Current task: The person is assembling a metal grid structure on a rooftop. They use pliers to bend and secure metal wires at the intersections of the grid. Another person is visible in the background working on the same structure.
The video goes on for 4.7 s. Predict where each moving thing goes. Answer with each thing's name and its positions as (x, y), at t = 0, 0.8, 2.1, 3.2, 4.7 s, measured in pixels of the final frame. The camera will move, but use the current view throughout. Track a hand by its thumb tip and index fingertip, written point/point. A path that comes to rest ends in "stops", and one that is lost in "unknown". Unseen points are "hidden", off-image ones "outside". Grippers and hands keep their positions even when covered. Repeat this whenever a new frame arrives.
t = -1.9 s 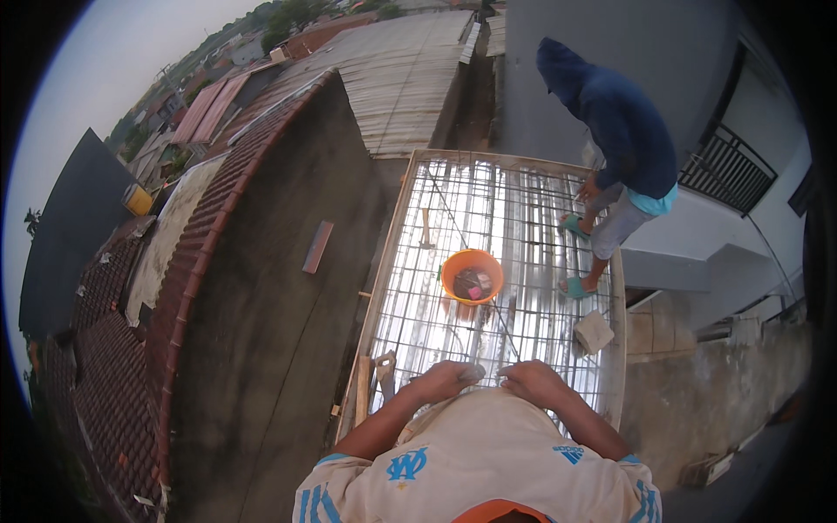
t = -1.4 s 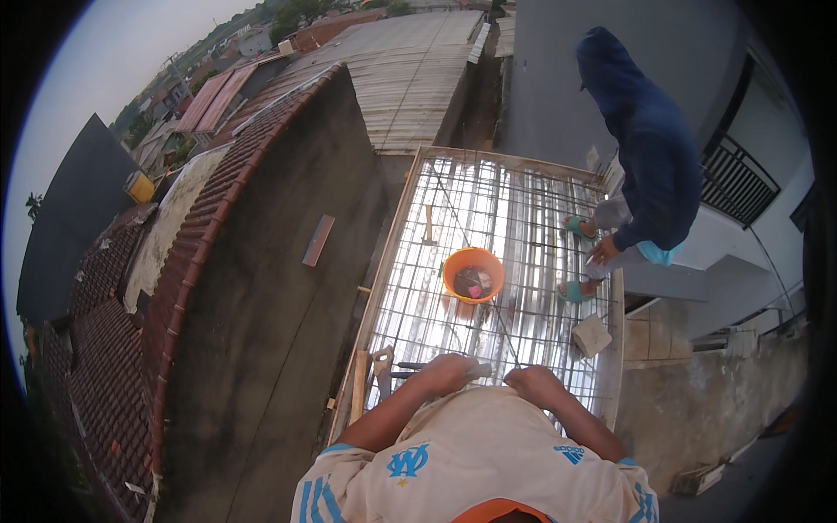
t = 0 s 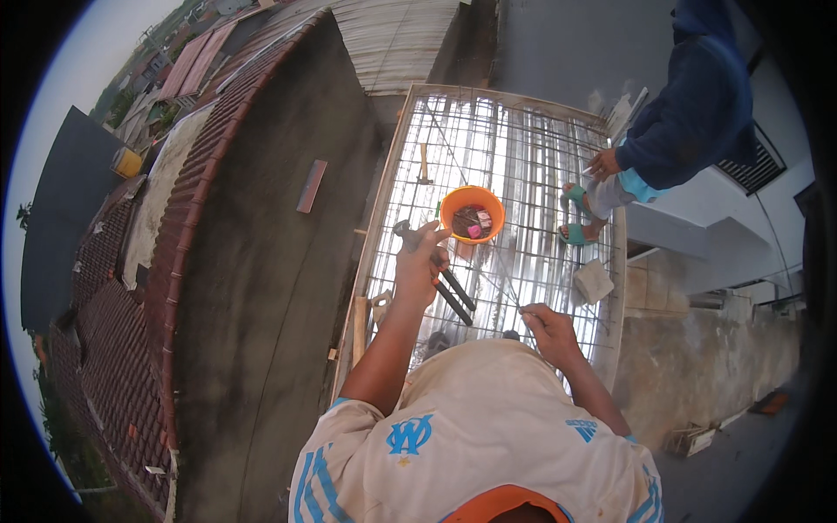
black long-handled pliers: (433, 268) (379, 258) (346, 236) (345, 247) (358, 258)
thin metal tie wire: (487, 281) (472, 294) (474, 278) (440, 300) (456, 305)
left hand: (428, 231)/(433, 224) (364, 228)/(367, 226) (336, 206)/(337, 209) (319, 217)/(323, 216) (340, 222)/(338, 227)
right hand: (527, 317)/(524, 312) (562, 318)/(562, 314) (585, 333)/(582, 340) (543, 349)/(542, 353) (553, 330)/(554, 337)

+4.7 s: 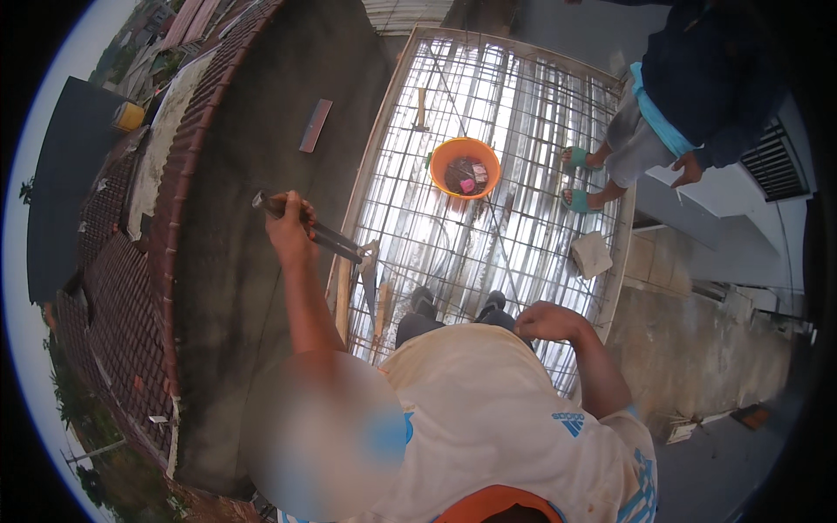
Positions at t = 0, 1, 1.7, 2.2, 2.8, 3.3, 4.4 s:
black long-handled pliers: (311, 228) (357, 211) (295, 132) (286, 99) (281, 94) (279, 113) (264, 115)
thin metal tie wire: (412, 284) (474, 261) (386, 150) (371, 112) (365, 106) (363, 111) (352, 110)
left hand: (292, 191)/(292, 195) (325, 176)/(329, 173) (273, 106)/(274, 108) (262, 77)/(265, 79) (255, 77)/(257, 77) (253, 96)/(256, 95) (233, 96)/(236, 95)
right hand: (524, 319)/(525, 325) (578, 298)/(577, 307) (505, 190)/(507, 199) (478, 152)/(479, 161) (473, 148)/(471, 155) (473, 138)/(471, 150) (465, 136)/(468, 147)

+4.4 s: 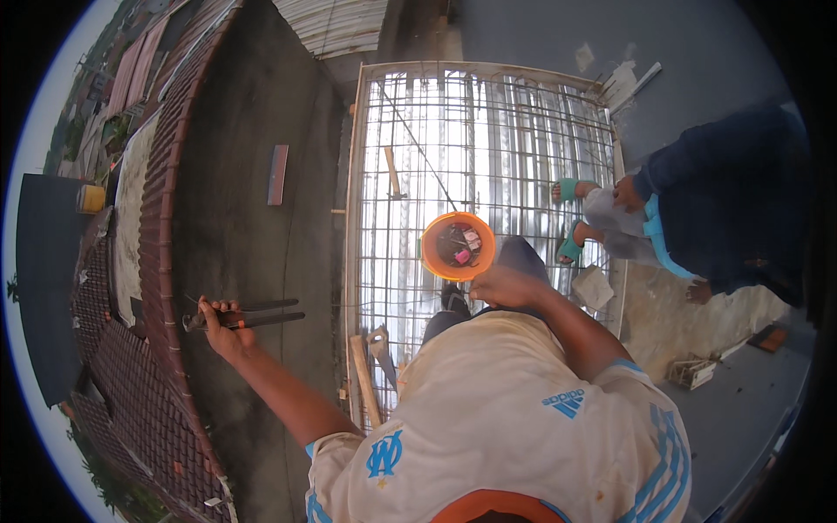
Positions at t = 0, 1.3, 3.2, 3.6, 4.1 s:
black long-handled pliers: (245, 315) (355, 79) (550, 11) (511, 1) (476, 71)
thin metal tie wire: (347, 305) (495, 100) hidden (577, 95) hidden
left hand: (200, 306)/(202, 299) (325, 46)/(323, 53) outside/(560, 1) outside (493, 62)/(487, 68)
right hand: (474, 294)/(477, 298) (583, 136)/(579, 146) (578, 189)/(568, 192) (613, 199)/(605, 204) (626, 193)/(620, 202)

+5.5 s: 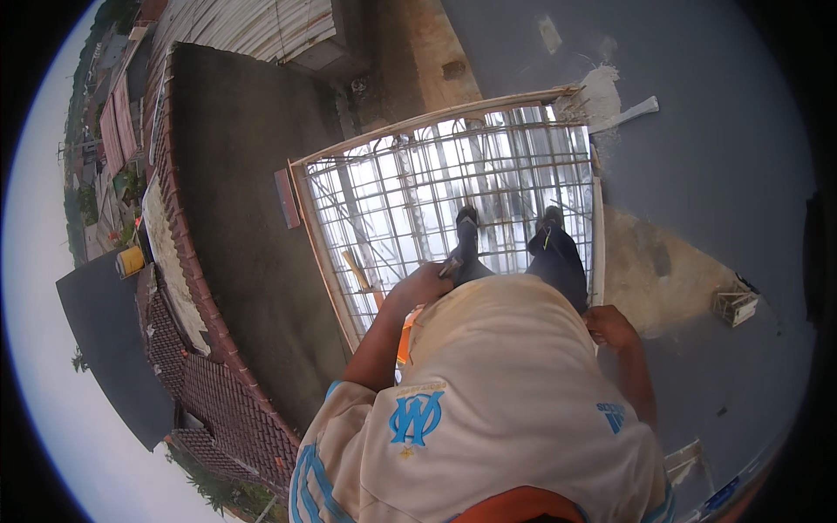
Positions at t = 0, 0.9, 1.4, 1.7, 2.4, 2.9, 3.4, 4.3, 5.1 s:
black long-handled pliers: (446, 271) (495, 314) (476, 299) (448, 270) (417, 258) (410, 255) (427, 272) (438, 192) (470, 175)
thin metal tie wire: hidden hidden hidden (576, 288) (569, 211) hidden hidden (575, 181) (546, 159)
left hand: (448, 283)/(449, 280) (497, 328)/(487, 332) (475, 317)/(467, 322) (452, 288)/(446, 295) (423, 276)/(419, 280) (420, 270)/(416, 275) (431, 288)/(430, 295) (440, 190)/(437, 189) (474, 174)/(463, 177)
right hand: (583, 322)/(582, 327) (616, 324)/(611, 321) (595, 315)/(590, 308) (589, 287)/(580, 281) (586, 210)/(591, 219) (552, 307)/(557, 316) (570, 324)/(578, 331) (592, 187)/(587, 194) (556, 157)/(555, 160)

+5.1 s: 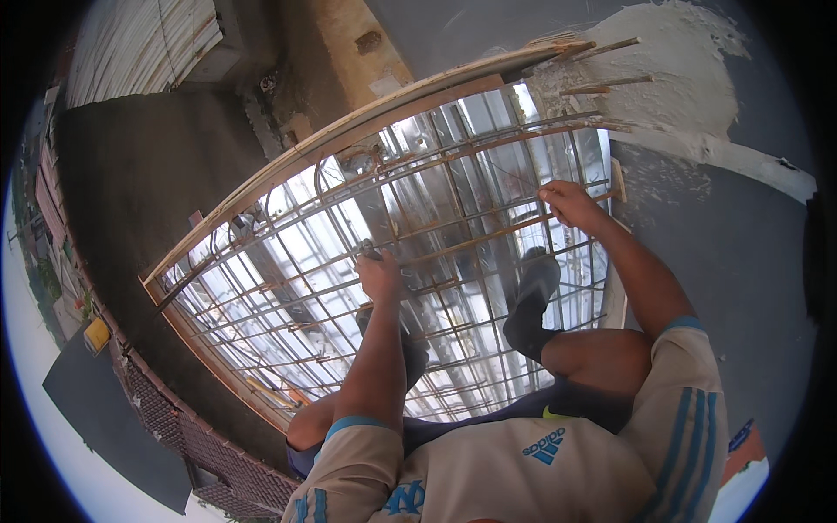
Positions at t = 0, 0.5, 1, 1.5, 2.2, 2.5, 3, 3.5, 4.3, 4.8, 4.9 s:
thin metal tie wire: (526, 200) (541, 185) (514, 207) (513, 200) (511, 195) (500, 182) (515, 179) (588, 159) (570, 143) (562, 130) (561, 131)
left hand: (386, 250)/(369, 256) (384, 244)/(354, 250) (500, 212)/(500, 204) (496, 206)/(495, 202) (496, 201)/(490, 201) (481, 173)/(476, 179) (491, 164)/(501, 174) (504, 179)/(493, 174) (532, 195)/(520, 190) (549, 150)/(536, 140) (550, 147)/(539, 141)
right hand: (547, 196)/(542, 197) (553, 186)/(548, 187) (529, 211)/(521, 207) (527, 203)/(521, 200) (526, 200)/(518, 198) (525, 198)/(513, 198) (535, 202)/(521, 202) (589, 182)/(581, 178) (578, 156)/(573, 152) (585, 146)/(577, 134) (586, 147)/(577, 135)

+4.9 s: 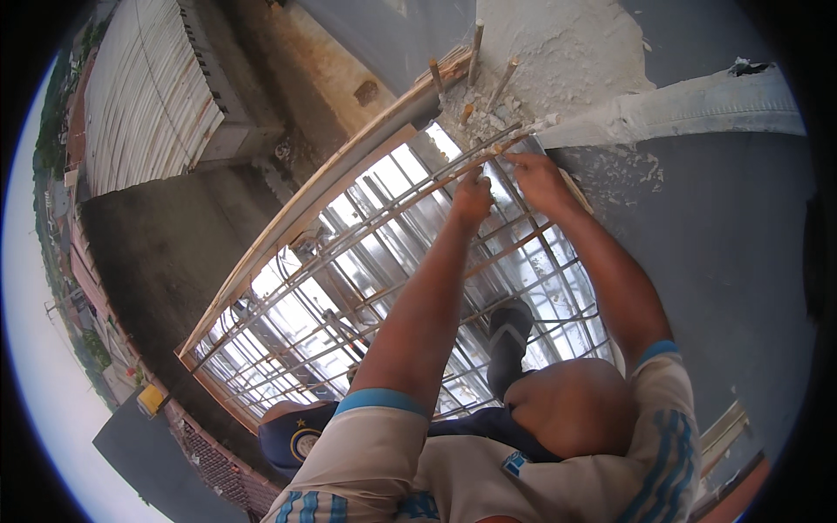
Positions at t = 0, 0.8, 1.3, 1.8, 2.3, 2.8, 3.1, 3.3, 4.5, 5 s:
thin metal tie wire: (493, 157) (488, 159) (487, 159) (491, 167) (478, 161) (485, 158) (493, 170) (493, 188) (554, 315) (549, 319)
left hand: (487, 179)/(481, 173) (491, 172)/(495, 177) (483, 170)/(492, 165) (484, 178)/(490, 187) (473, 171)/(469, 172) (476, 159)/(482, 164) (481, 156)/(490, 159) (481, 155)/(494, 159) (298, 258)/(303, 244) (341, 278)/(342, 261)
right hand: (518, 167)/(509, 156) (501, 179)/(497, 164) (493, 167)/(497, 167) (497, 153)/(498, 156) (493, 150)/(495, 152) (498, 161)/(499, 159) (497, 176)/(498, 168) (492, 189)/(491, 177) (563, 328)/(573, 300) (560, 324)/(564, 315)

